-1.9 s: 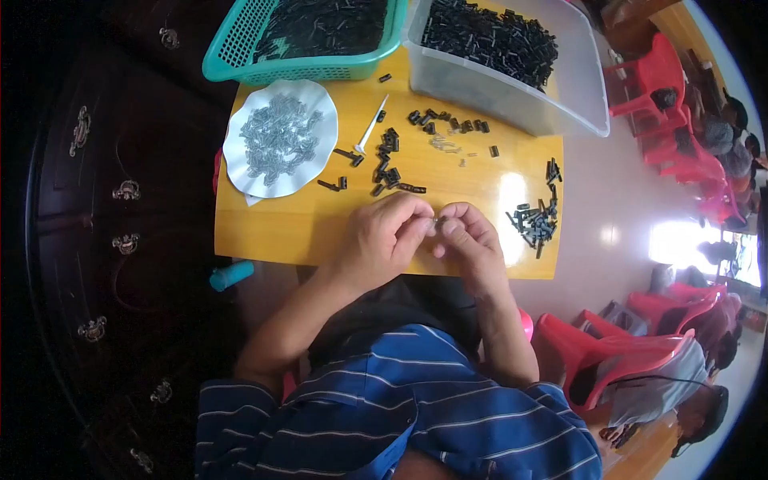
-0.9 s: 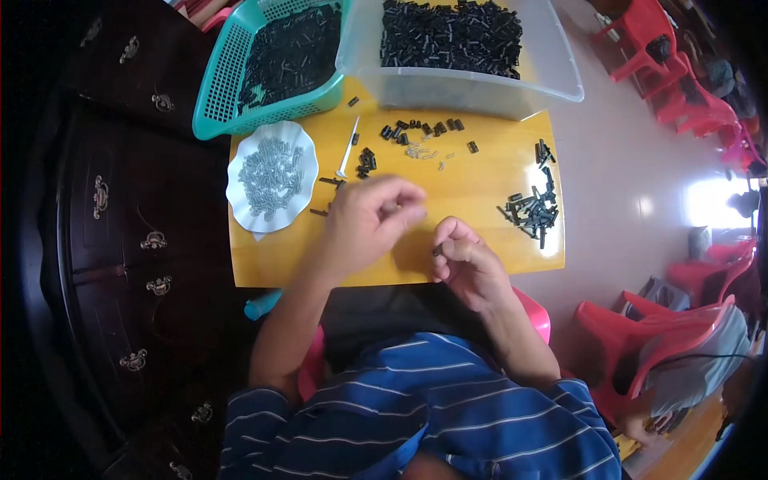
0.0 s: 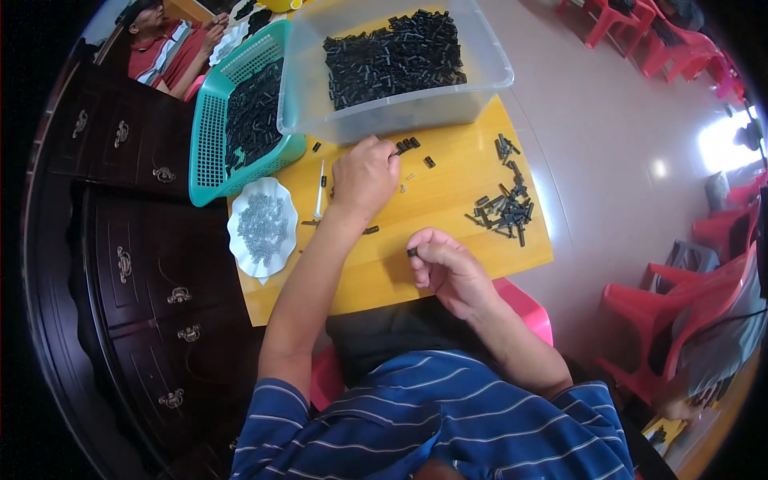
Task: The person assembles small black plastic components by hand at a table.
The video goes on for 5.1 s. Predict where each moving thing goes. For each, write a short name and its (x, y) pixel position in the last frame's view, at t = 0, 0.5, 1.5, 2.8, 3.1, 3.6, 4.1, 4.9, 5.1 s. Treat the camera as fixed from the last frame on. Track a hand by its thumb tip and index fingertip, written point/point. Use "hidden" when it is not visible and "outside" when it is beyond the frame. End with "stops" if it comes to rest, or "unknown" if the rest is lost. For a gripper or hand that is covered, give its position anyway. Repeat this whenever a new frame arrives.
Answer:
small black plastic clip piece: (413, 252) (409, 254) (397, 269) (396, 271) (393, 265) (397, 265) stops
left hand: (395, 158)/(391, 153) (370, 229)/(368, 226) (384, 277)/(383, 270) (384, 275)/(386, 261) (388, 277)/(385, 245) (395, 272)/(396, 246) (400, 275)/(401, 244) stops
right hand: (422, 248)/(414, 246) (418, 248)/(410, 248) (405, 272)/(407, 266) (404, 268)/(401, 265) (405, 268)/(396, 266) (407, 264)/(397, 264) (409, 263)/(394, 264) (410, 261)/(396, 261) (409, 259)/(399, 259)

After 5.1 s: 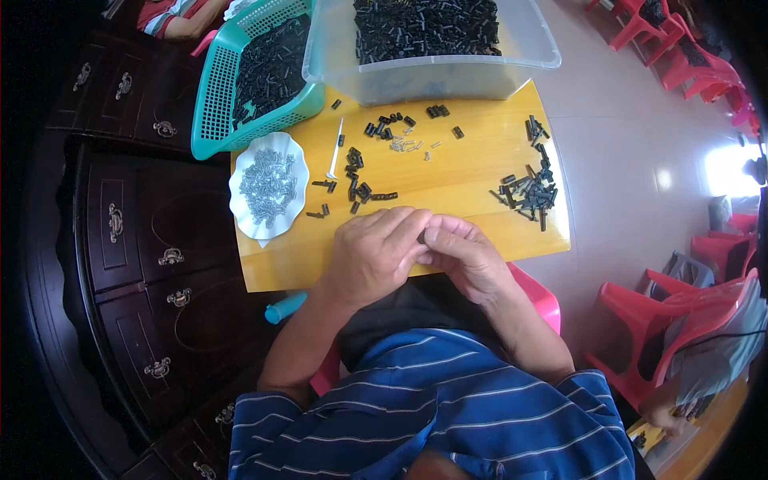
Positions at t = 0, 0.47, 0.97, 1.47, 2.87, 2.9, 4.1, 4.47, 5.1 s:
left hand: (422, 242)/(427, 214) (425, 241)/(431, 214) (415, 244)/(419, 225) (271, 113)/(267, 90) (412, 236)/(410, 227) (411, 241)/(409, 232) (407, 285)/(402, 280) (411, 275)/(407, 274) (408, 277)/(405, 272)
right hand: (431, 230)/(419, 229) (436, 227)/(421, 229) (429, 233)/(412, 235) (428, 231)/(415, 228) (426, 223)/(414, 226) (424, 225)/(412, 229) (420, 272)/(417, 278) (421, 263)/(421, 266) (442, 115)/(444, 110)

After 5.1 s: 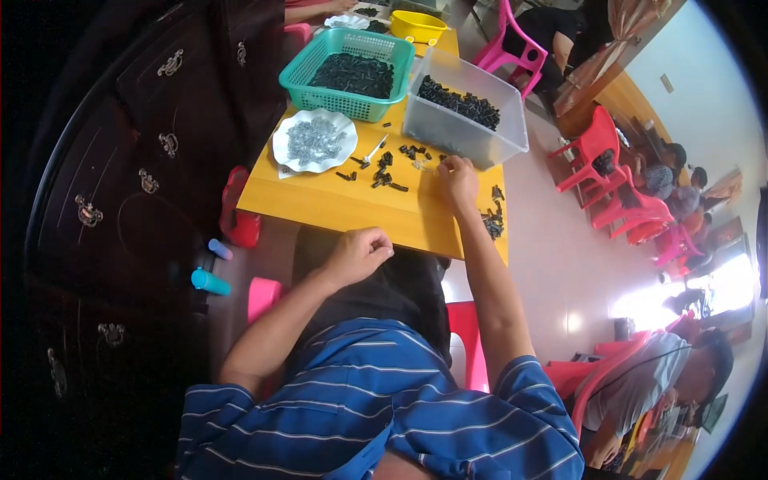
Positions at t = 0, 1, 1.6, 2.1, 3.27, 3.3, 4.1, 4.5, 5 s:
small black plastic clip piece: hidden (415, 205) (398, 223) (387, 227) (373, 220) (374, 219) (376, 222) (376, 219) (382, 217)
left hand: (390, 251)/(387, 249) (380, 225)/(379, 228) (378, 219)/(377, 222) (382, 227)/(380, 225) (377, 223)/(374, 221) (377, 223)/(374, 221) (379, 225)/(375, 222) (379, 224)/(375, 219) (378, 222)/(382, 216)
right hand: (443, 166)/(445, 164) (416, 209)/(415, 207) (405, 219)/(399, 217) (395, 226)/(389, 225) (388, 186)/(392, 183) (388, 186)/(392, 185) (405, 203)/(410, 203) (412, 209)/(418, 209) (403, 220)/(403, 218)

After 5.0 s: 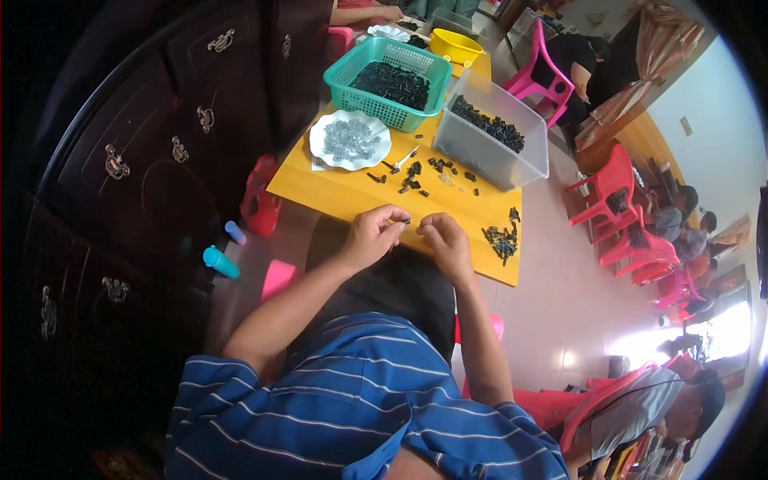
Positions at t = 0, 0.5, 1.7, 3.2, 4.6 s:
small black plastic clip piece: (406, 221) (410, 232) (399, 233) (406, 249) (487, 155)
thin black plastic strip: hidden (417, 234) (399, 235) (405, 250) (487, 155)
left hand: (402, 225)/(406, 220) (404, 235)/(407, 230) (399, 247)/(406, 224) (406, 258)/(410, 243) (408, 253)/(408, 237)
right hand: (425, 227)/(425, 225) (423, 235)/(420, 233) (404, 237)/(400, 239) (414, 245)/(401, 244) (485, 163)/(491, 155)

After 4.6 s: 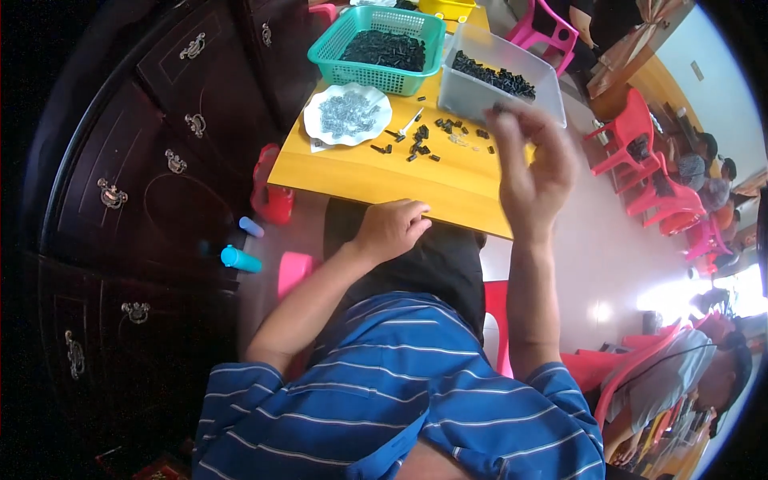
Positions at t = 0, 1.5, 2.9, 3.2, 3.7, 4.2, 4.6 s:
left hand: (427, 225)/(425, 208) (423, 226)/(420, 222) (413, 199)/(414, 192) (409, 197)/(409, 191) (412, 198)/(412, 192) stops
right hand: (496, 119)/(501, 109) (462, 122)/(462, 120) (426, 194)/(419, 199) (467, 157)/(470, 155) (477, 148)/(481, 147) (479, 154)/(483, 155) (430, 199)/(427, 198)

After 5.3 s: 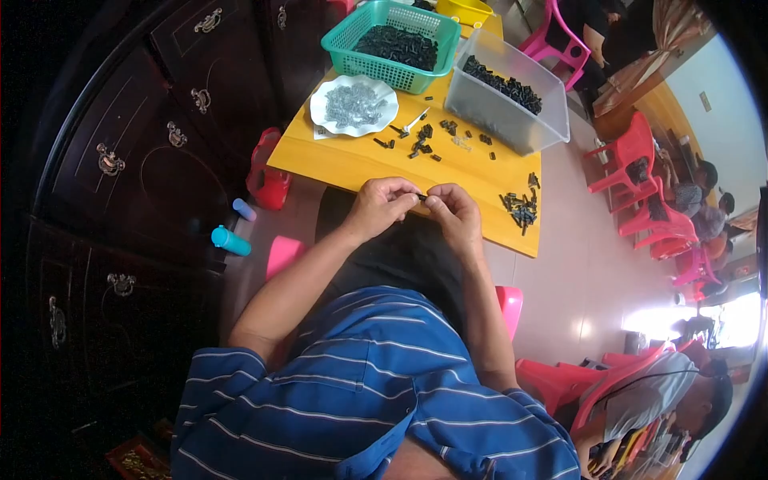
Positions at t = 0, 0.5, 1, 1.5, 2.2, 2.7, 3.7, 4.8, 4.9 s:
left hand: (415, 199)/(419, 196) (418, 201)/(422, 198) (419, 201)/(421, 196) (414, 190)/(423, 188) (422, 196)/(427, 195) (422, 201)/(425, 198) (419, 208)/(422, 198) (422, 215)/(423, 201) (422, 216)/(423, 202)
right hand: (430, 197)/(430, 196) (431, 196)/(428, 200) (432, 198)/(426, 203) (421, 201)/(429, 195) (451, 192)/(452, 187) (440, 199)/(441, 197) (435, 207)/(426, 211) (431, 202)/(416, 198) (432, 203)/(417, 199)

